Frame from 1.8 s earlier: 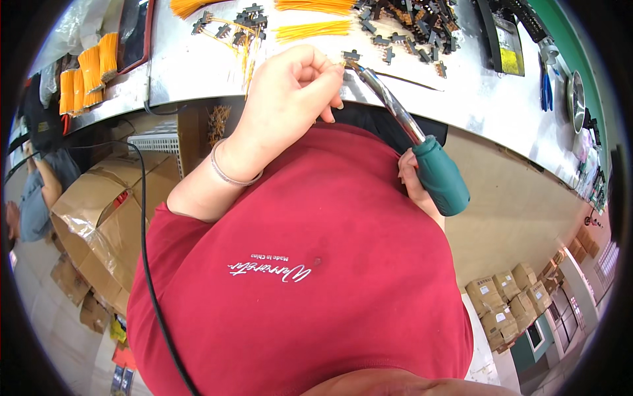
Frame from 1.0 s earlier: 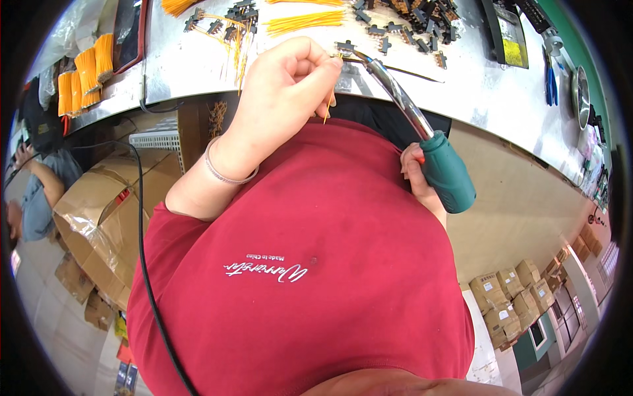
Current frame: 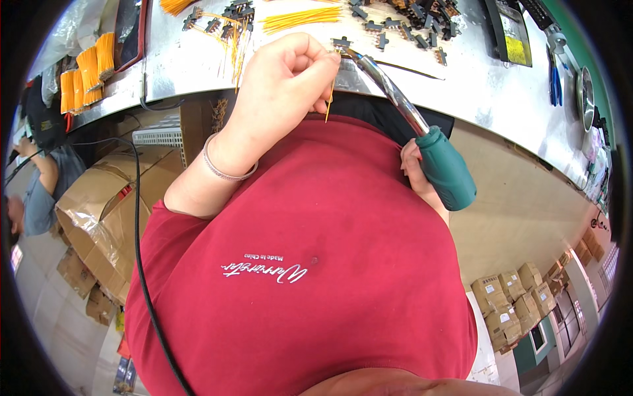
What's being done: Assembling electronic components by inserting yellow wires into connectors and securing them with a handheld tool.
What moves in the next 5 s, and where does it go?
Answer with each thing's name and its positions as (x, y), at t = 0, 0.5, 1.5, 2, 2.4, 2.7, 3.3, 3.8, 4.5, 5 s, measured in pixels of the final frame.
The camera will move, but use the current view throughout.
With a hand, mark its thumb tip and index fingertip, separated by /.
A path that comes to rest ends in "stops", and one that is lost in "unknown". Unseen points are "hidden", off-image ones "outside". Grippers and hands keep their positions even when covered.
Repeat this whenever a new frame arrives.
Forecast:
green soldering gun: (435, 148) (457, 150) (468, 152) (462, 146) (465, 149) (462, 147) (460, 144) (460, 147) (457, 162) (452, 173)
small black connector: (341, 43) (288, 26) hidden hidden hidden hidden hidden hidden hidden hidden
small black connector: hidden hidden hidden (363, 38) (353, 31) (349, 37) (342, 47) stops
thin yellow wires: (329, 96) (284, 86) hidden hidden hidden hidden hidden hidden hidden hidden
left hand: (336, 58)/(330, 73) (281, 44)/(284, 55) (344, 42)/(360, 30) (342, 50)/(353, 35) (335, 40)/(345, 28) (335, 59)/(344, 48) (288, 30)/(308, 17) (302, 16)/(316, 5) (322, 19)/(311, 13) (326, 9)/(315, 3)
right hand: (399, 157)/(403, 150) (413, 148)/(417, 148) (431, 149)/(433, 146) (425, 147)/(428, 138) (428, 149)/(433, 139) (424, 147)/(429, 135) (422, 147)/(428, 133) (423, 150)/(429, 136) (420, 161)/(426, 149) (416, 169)/(424, 157)

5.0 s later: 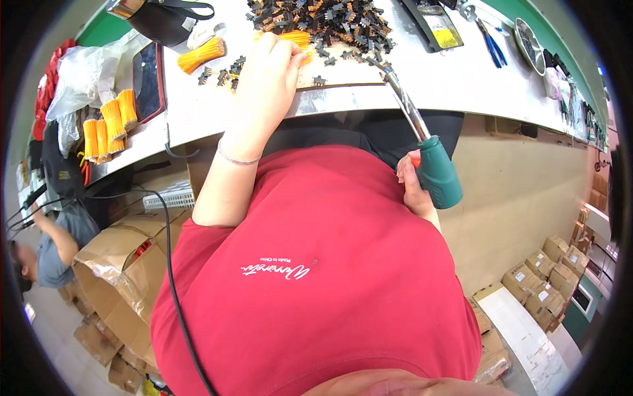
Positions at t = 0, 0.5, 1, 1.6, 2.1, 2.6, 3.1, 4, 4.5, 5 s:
green soldering gun: (432, 155) (437, 140) (424, 135) (429, 139) (414, 149) (408, 147) (408, 149) (413, 148) (410, 147) (421, 147)
thin yellow wires: hidden hidden (303, 85) (310, 86) (315, 87) (316, 88) (317, 87) (320, 120) stops
left hand: (302, 57)/(293, 54) (298, 53)/(291, 50) (309, 77)/(304, 75) (316, 80)/(312, 81) (315, 94)/(313, 104) (315, 93)/(312, 104) stops
right hand: (403, 164)/(405, 151) (405, 152)/(408, 141) (395, 152)/(396, 138) (400, 151)/(403, 138) (387, 164)/(386, 157) (383, 164)/(384, 156) (382, 163)/(384, 155) (385, 163)/(385, 156) (383, 162)/(385, 154) (389, 157)/(393, 158)

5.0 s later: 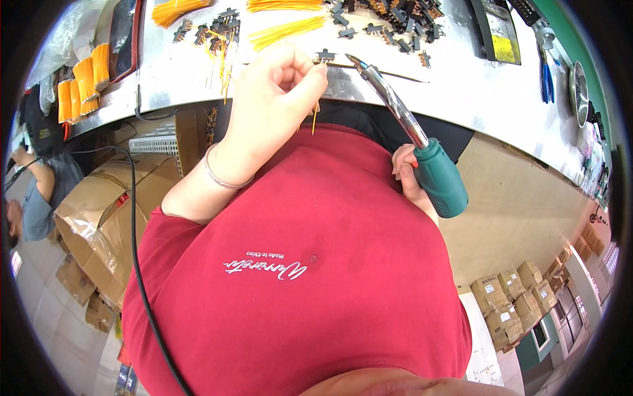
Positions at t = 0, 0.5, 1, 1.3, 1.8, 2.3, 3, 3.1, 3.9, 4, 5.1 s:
green soldering gun: (432, 159) (431, 157) (496, 124) (483, 124) (481, 120) (478, 121) (480, 122) (481, 123) (484, 117) (484, 116) (477, 116)
small black connector: (325, 55) (325, 55) (325, 56) (233, 25) hidden hidden hidden hidden hidden hidden hidden
small black connector: (347, 33) (347, 33) (347, 33) (347, 33) (336, 35) (324, 38) (325, 55) stops
thin yellow wires: (315, 109) (317, 108) (314, 113) (230, 71) (220, 60) hidden hidden hidden hidden hidden hidden
small bunch of yellow wires: hidden hidden hidden hidden hidden (316, 122) (316, 122) (316, 122) (332, 120) (336, 119) (348, 118)
left hand: (324, 73)/(315, 84) (325, 72)/(316, 82) (325, 81)/(314, 88) (219, 45)/(218, 52) (329, 42)/(342, 31) (318, 45)/(326, 30) (262, 107)/(265, 98) (251, 137)/(253, 122) (312, 118)/(313, 114) (316, 117)/(317, 112) (328, 111)/(326, 107)
right hand: (392, 159)/(396, 163) (393, 157)/(397, 161) (455, 122)/(461, 114) (445, 118)/(449, 109) (442, 116)/(449, 105) (440, 118)/(446, 107) (441, 118)/(446, 106) (441, 117)/(446, 107) (445, 114)/(453, 105) (444, 114)/(452, 105) (438, 115)/(443, 100)

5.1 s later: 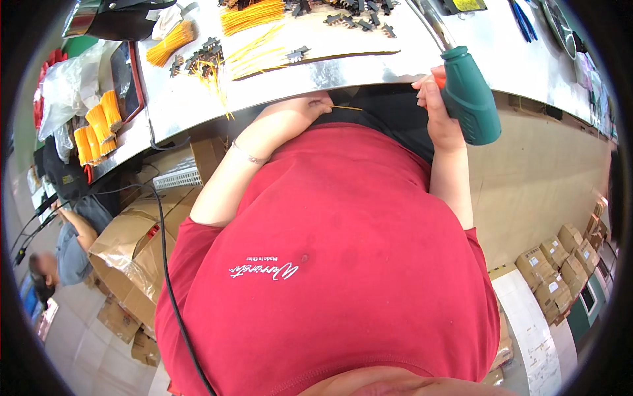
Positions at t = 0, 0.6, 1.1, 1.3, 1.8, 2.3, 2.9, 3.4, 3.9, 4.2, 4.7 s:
small bunch of yellow wires: (341, 107) (315, 122) (231, 15) (221, 11) (240, 16) hidden hidden hidden hidden hidden hidden
single yellow wire: hidden hidden (254, 90) (254, 90) (254, 90) (254, 90) (261, 87) (267, 86) (255, 85) hidden hidden
left hand: (326, 108)/(324, 106) (288, 118)/(297, 110) (236, 24)/(237, 14) (230, 20)/(231, 10) (234, 30)/(232, 18) (239, 54)/(226, 33) (259, 93)/(256, 89) (255, 90)/(253, 87) (240, 90)/(237, 86) (245, 65)/(231, 49) (249, 48)/(231, 35)

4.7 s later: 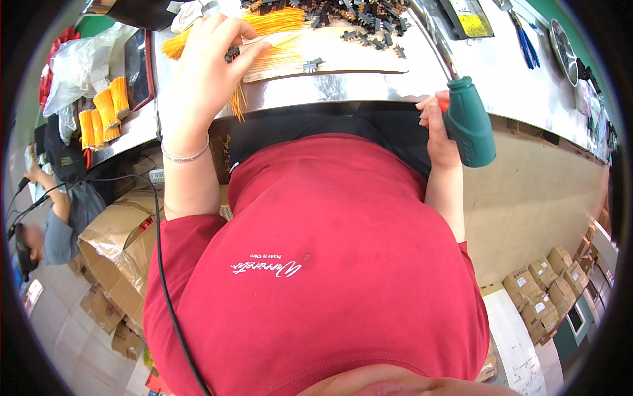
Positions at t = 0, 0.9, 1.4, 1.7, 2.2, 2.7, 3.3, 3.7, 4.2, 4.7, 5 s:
green soldering gun: (464, 99) (464, 98) (459, 69) (473, 66) (489, 69) (487, 89) (433, 143) (439, 141) (452, 142) (448, 141) (456, 143)
small black connector: (313, 65) (313, 65) (313, 65) (313, 65) (313, 65) (313, 65) (313, 65) (313, 63) (322, 46) hidden hidden
small black connector: hidden hidden (347, 35) (347, 35) (347, 35) (347, 35) (347, 35) (347, 35) (347, 35) (333, 47) (324, 54)
thin yellow wires: hidden hidden hidden hidden (268, 51) (287, 108) (303, 109) (322, 74) (324, 50) (342, 71) (328, 60)
left hand: (264, 54)/(248, 38) (260, 42)/(246, 31) (273, 43)/(265, 41) (268, 48)/(261, 45) (274, 45)/(267, 41) (294, 69)/(296, 71) (306, 84)/(307, 94) (314, 81)/(310, 76) (316, 58)/(314, 50) (334, 75)/(331, 69) (320, 68)/(317, 61)
right hand: (429, 103)/(431, 90) (427, 103)/(430, 92) (431, 90)/(431, 79) (444, 93)/(444, 80) (457, 91)/(457, 77) (451, 106)/(452, 89) (398, 152)/(399, 151) (402, 149)/(404, 144) (412, 149)/(417, 136) (409, 147)/(412, 137) (418, 149)/(423, 134)

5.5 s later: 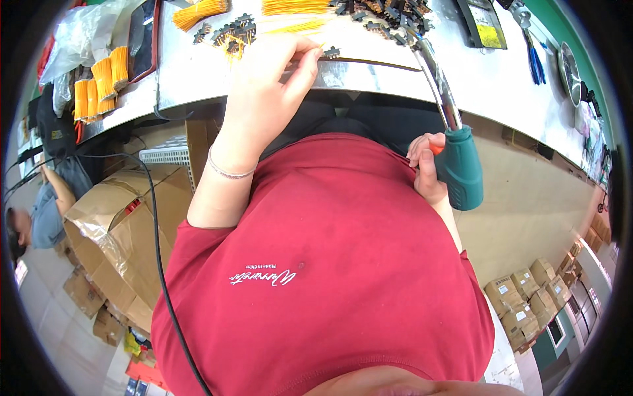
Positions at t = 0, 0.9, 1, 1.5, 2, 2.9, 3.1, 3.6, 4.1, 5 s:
green soldering gun: (460, 148) (460, 147) (458, 145) (429, 140) (427, 140) (433, 141) (431, 141) (429, 141) (427, 141) (487, 88)
small black connector: (331, 52) (333, 51) (333, 51) (333, 51) (333, 51) (333, 51) (333, 51) (333, 51) (333, 51) (304, 44)
thin yellow wires: (319, 47) (322, 54) (314, 58) (302, 103) (302, 101) (303, 101) (304, 101) (319, 97) (319, 98) (287, 102)
left hand: (313, 58)/(312, 51) (314, 67)/(312, 61) (312, 67)/(311, 63) (318, 63)/(320, 74) (322, 62)/(320, 78) (323, 62)/(319, 78) (324, 62)/(318, 78) (325, 63)/(317, 81) (324, 63)/(317, 80) (295, 55)/(297, 61)
right hand: (422, 150)/(428, 136) (422, 149)/(428, 133) (418, 149)/(423, 135) (396, 156)/(399, 144) (395, 154)/(398, 144) (399, 153)/(400, 146) (398, 154)/(398, 147) (398, 152)/(400, 149) (397, 155)/(399, 147) (451, 101)/(454, 94)

